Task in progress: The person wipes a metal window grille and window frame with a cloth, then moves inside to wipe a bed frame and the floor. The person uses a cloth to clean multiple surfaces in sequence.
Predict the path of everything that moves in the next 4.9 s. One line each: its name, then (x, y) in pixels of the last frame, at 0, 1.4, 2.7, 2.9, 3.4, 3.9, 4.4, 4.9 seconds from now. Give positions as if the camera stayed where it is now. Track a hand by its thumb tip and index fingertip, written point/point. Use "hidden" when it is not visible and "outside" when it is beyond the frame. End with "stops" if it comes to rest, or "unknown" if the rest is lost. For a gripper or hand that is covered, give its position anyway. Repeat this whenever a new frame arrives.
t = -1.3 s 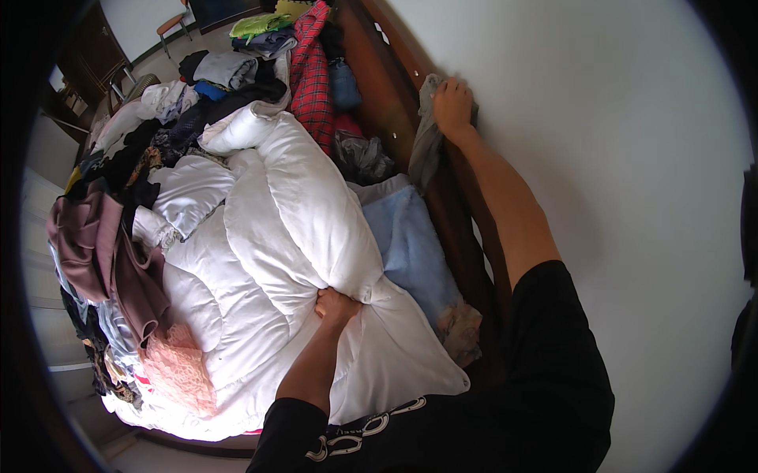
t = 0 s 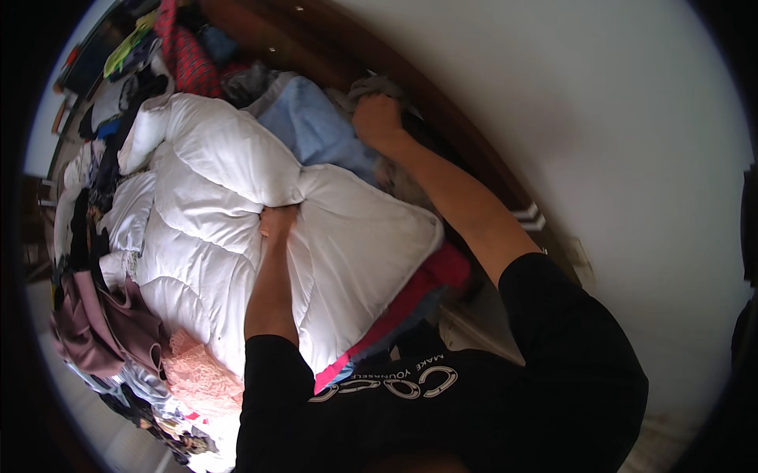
grey cleaning cloth: (370, 92) (489, 338) (484, 268) (493, 283) (464, 328) (444, 355) (432, 345) (438, 326)
left hand: (299, 200)/(270, 206) (423, 275)/(424, 266) (364, 281)/(372, 272) (363, 285)/(373, 273) (397, 312)/(412, 294) (407, 343)/(413, 334) (398, 316)/(406, 306) (404, 316)/(411, 312)
right hand: (362, 116)/(368, 109) (504, 332)/(507, 327) (505, 265)/(499, 254) (508, 282)/(502, 274) (480, 321)/(468, 319) (465, 352)/(453, 346) (445, 342)/(436, 337) (450, 323)/(444, 321)

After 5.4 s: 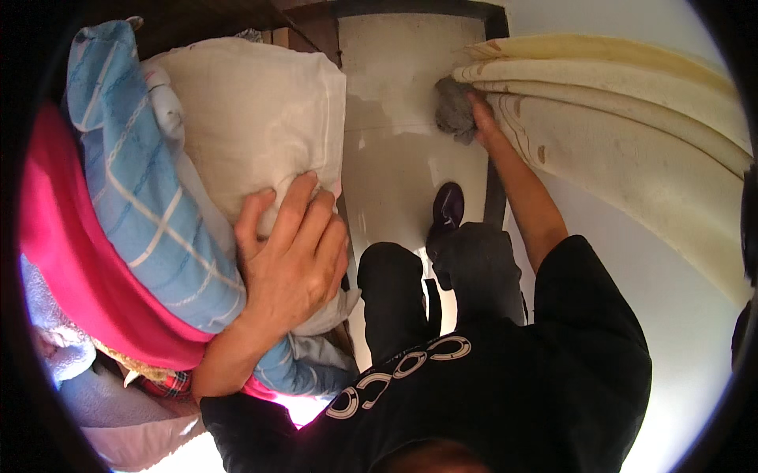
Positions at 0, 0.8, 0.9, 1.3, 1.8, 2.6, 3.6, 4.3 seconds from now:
grey cleaning cloth: (454, 109) (363, 20) (361, 26) (373, 77) (359, 65) (370, 193) (341, 147) (370, 115)
left hand: (333, 243)/(331, 225) (342, 252)/(333, 225) (345, 254)/(333, 229) (359, 231)/(342, 204) (359, 238)/(339, 213) (359, 222)/(345, 193) (359, 226)/(332, 209) (296, 204)/(304, 181)
right hand: (465, 92)/(467, 93) (359, 23)/(363, 5) (353, 32)/(355, 16) (366, 95)/(360, 85) (357, 78)/(347, 64) (358, 208)/(355, 202) (319, 172)/(311, 159) (378, 92)/(362, 90)

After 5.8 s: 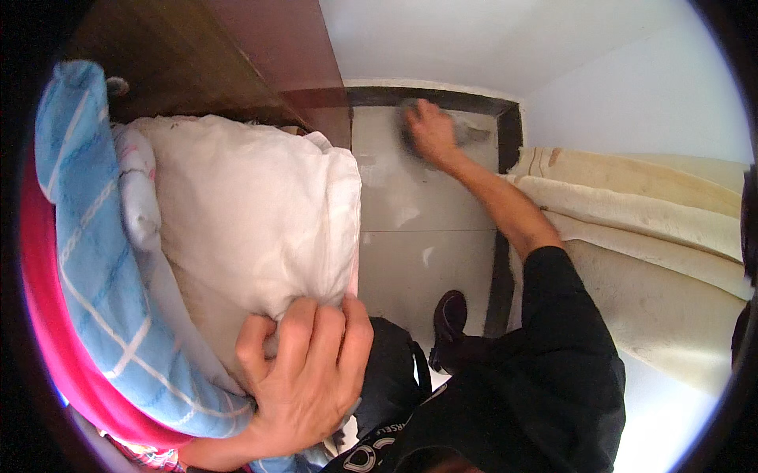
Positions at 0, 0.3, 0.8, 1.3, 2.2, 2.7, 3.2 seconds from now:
grey cleaning cloth: (429, 128) (376, 127) (444, 136) (434, 112) (453, 120) (388, 131) (384, 149)
left hand: (342, 340)/(344, 309) (342, 366)/(347, 330) (356, 368)/(357, 332) (375, 374)/(375, 345) (374, 363)/(365, 333) (360, 374)/(358, 348) (367, 364)/(354, 326)
right hand: (419, 131)/(411, 112) (362, 133)/(360, 122) (458, 126)/(468, 115) (422, 105)/(448, 117) (456, 116)/(471, 117) (363, 142)/(358, 117) (379, 149)/(369, 139)

